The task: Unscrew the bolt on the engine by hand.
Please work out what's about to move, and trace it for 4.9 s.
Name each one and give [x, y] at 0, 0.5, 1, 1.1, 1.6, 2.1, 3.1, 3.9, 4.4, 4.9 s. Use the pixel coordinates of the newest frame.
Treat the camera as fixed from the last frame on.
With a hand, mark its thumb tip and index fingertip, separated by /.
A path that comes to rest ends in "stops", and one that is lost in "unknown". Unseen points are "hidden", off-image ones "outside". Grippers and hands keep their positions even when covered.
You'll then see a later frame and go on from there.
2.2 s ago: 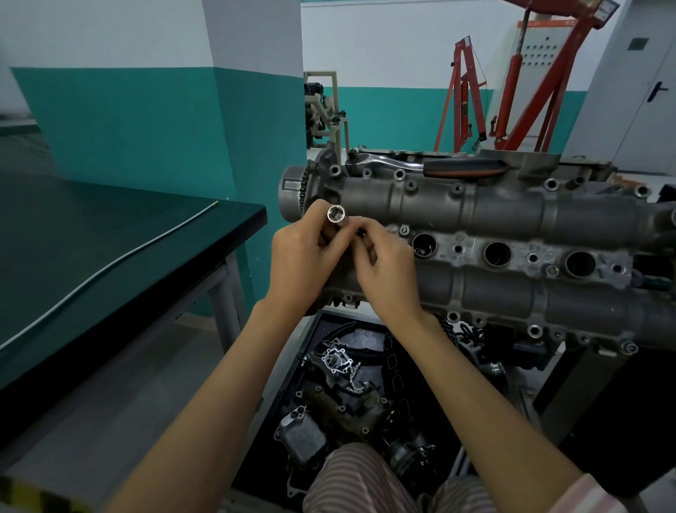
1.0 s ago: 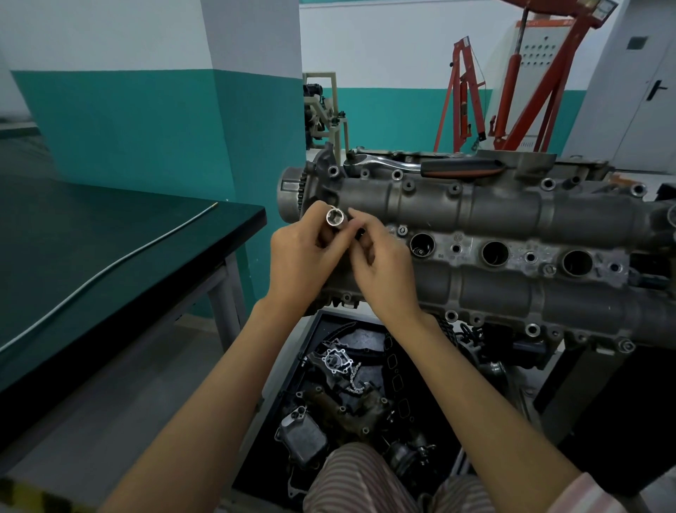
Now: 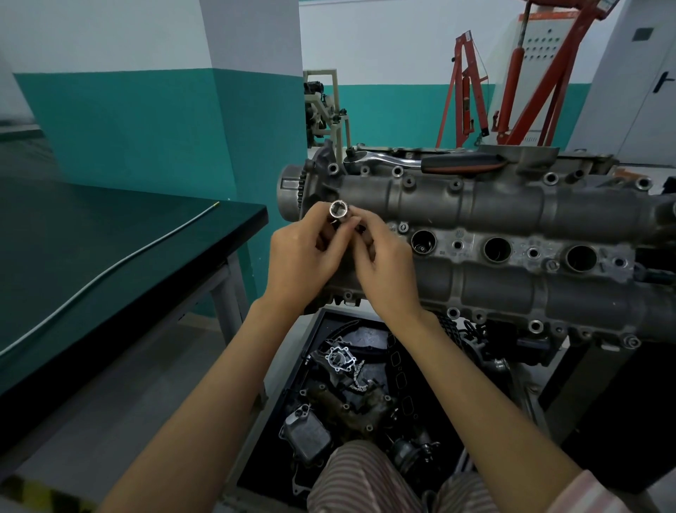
right hand: [350, 231]/[349, 206] [352, 231]/[350, 202] [352, 230]/[344, 213] [346, 233]/[349, 213] [348, 233]/[350, 208] [349, 232]/[350, 201] [353, 230]/[344, 215] [350, 233]/[354, 230] [349, 234]/[352, 226] [350, 232]/[350, 223]

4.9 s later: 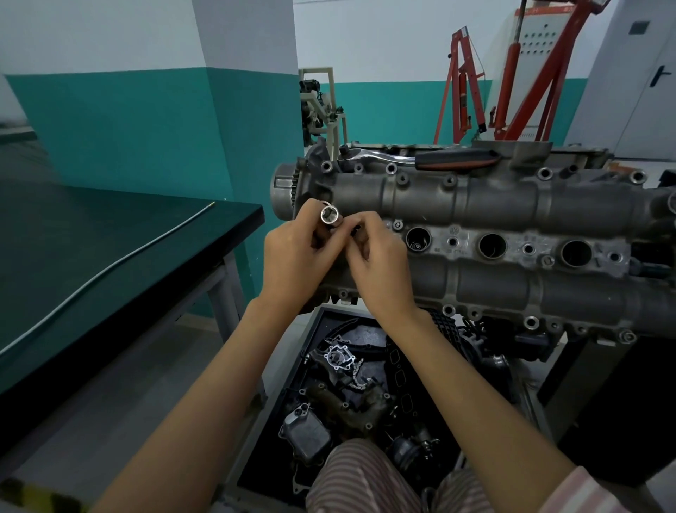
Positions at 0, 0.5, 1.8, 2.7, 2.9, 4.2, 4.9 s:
left hand: [349, 217]/[328, 225] [351, 217]/[327, 230] [347, 219]/[338, 223] [353, 215]/[329, 233] [343, 224]/[342, 216] [341, 219]/[334, 224] [339, 217]/[332, 222]
right hand: [344, 230]/[344, 221] [341, 232]/[346, 221] [346, 229]/[341, 221] [341, 232]/[346, 222] [343, 231]/[343, 227] [340, 230]/[348, 221] [344, 228]/[338, 202]

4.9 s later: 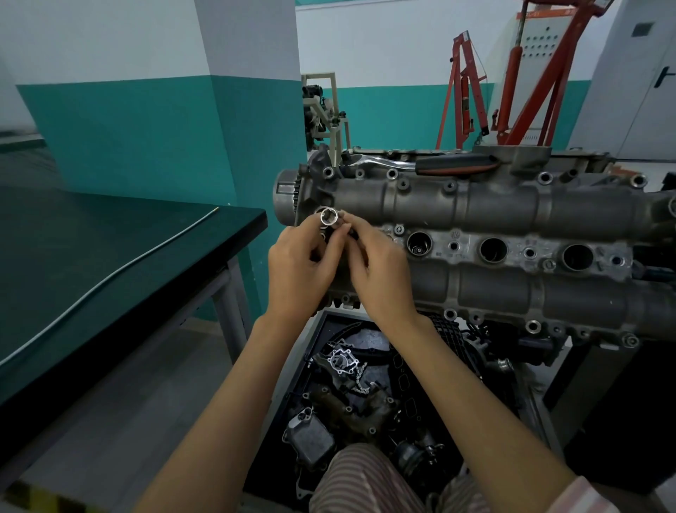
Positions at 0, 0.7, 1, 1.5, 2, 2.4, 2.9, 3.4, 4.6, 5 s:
left hand: [340, 223]/[334, 227] [342, 224]/[336, 235] [344, 225]/[328, 241] [340, 223]/[332, 231] [340, 222]/[332, 231] [344, 225]/[340, 226] [346, 224]/[333, 236] [343, 222]/[341, 206] [340, 222]/[341, 219] [349, 225]/[336, 228]
right hand: [345, 233]/[340, 207] [345, 235]/[341, 214] [343, 235]/[347, 232] [344, 233]/[345, 217] [344, 233]/[340, 218] [345, 232]/[338, 218] [346, 232]/[348, 233] [345, 230]/[337, 214] [346, 232]/[338, 222] [344, 236]/[345, 238]

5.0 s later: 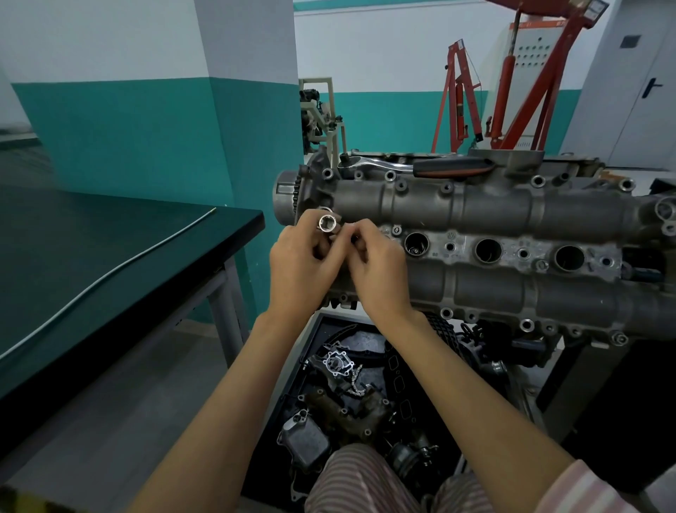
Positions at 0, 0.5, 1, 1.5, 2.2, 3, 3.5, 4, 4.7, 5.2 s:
chrome socket with extension bar: [328, 225] [329, 223] [329, 219] [332, 224] [335, 224] [336, 221] [336, 218] [337, 217] [333, 219] [339, 216]
left hand: [348, 224]/[335, 228] [346, 224]/[326, 241] [342, 221]/[330, 231] [351, 224]/[327, 241] [353, 226]/[328, 238] [350, 227]/[328, 240] [345, 224]/[333, 235] [345, 224]/[340, 228] [347, 223]/[334, 233] [344, 226]/[335, 234]
right hand: [343, 236]/[343, 237] [341, 235]/[344, 231] [344, 232]/[337, 226] [341, 234]/[349, 239] [339, 236]/[346, 231] [340, 238]/[345, 229] [345, 234]/[332, 212] stops

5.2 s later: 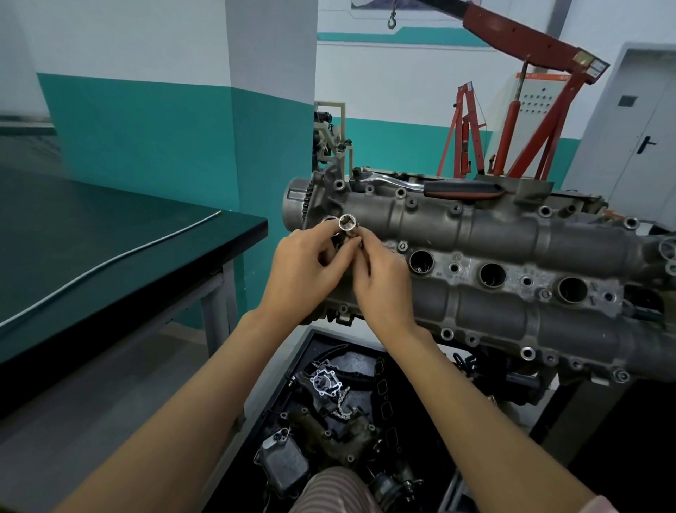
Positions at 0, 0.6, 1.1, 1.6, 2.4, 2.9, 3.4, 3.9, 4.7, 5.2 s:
chrome socket with extension bar: [349, 225] [349, 230] [350, 217] [346, 256] [407, 273] [398, 299] [365, 289] [347, 231] stops
left hand: [353, 236]/[342, 242] [355, 239]/[356, 236] [373, 211]/[332, 229] [368, 256]/[338, 272] [362, 208]/[378, 219] [366, 231]/[375, 238] [354, 270]/[386, 242] [363, 236]/[370, 231] [367, 229]/[340, 227] [364, 215]/[335, 213]
right hand: [353, 242]/[344, 223] [352, 246]/[348, 240] [353, 229]/[333, 262] [345, 242]/[343, 217] [369, 211]/[366, 221] [366, 236]/[369, 242] [361, 246]/[365, 234] [364, 256]/[350, 255] [343, 247]/[355, 239] [336, 251]/[353, 223]

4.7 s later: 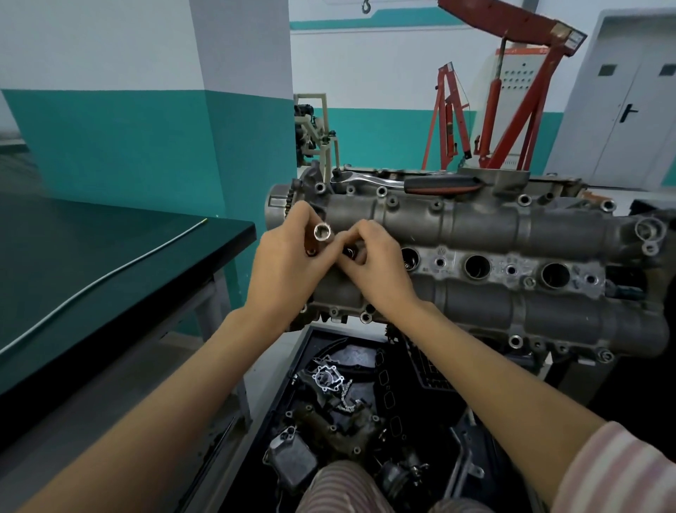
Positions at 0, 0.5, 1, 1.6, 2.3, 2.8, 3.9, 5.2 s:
chrome socket with extension bar: [325, 235] [329, 232] [331, 235] [327, 236] [325, 231] [330, 247] [296, 267] hidden
left hand: [349, 234]/[322, 234] [344, 221]/[315, 222] [342, 227]/[312, 223] [356, 232]/[300, 238] [332, 210]/[298, 247] [337, 235]/[313, 242] [303, 270]/[316, 281] [350, 231]/[353, 234]
right hand: [328, 251]/[340, 243] [322, 256]/[336, 226] [324, 254]/[338, 240] [328, 253]/[340, 242] [350, 257]/[345, 232] [340, 245]/[312, 254] [335, 252]/[314, 249] [340, 254]/[338, 251]

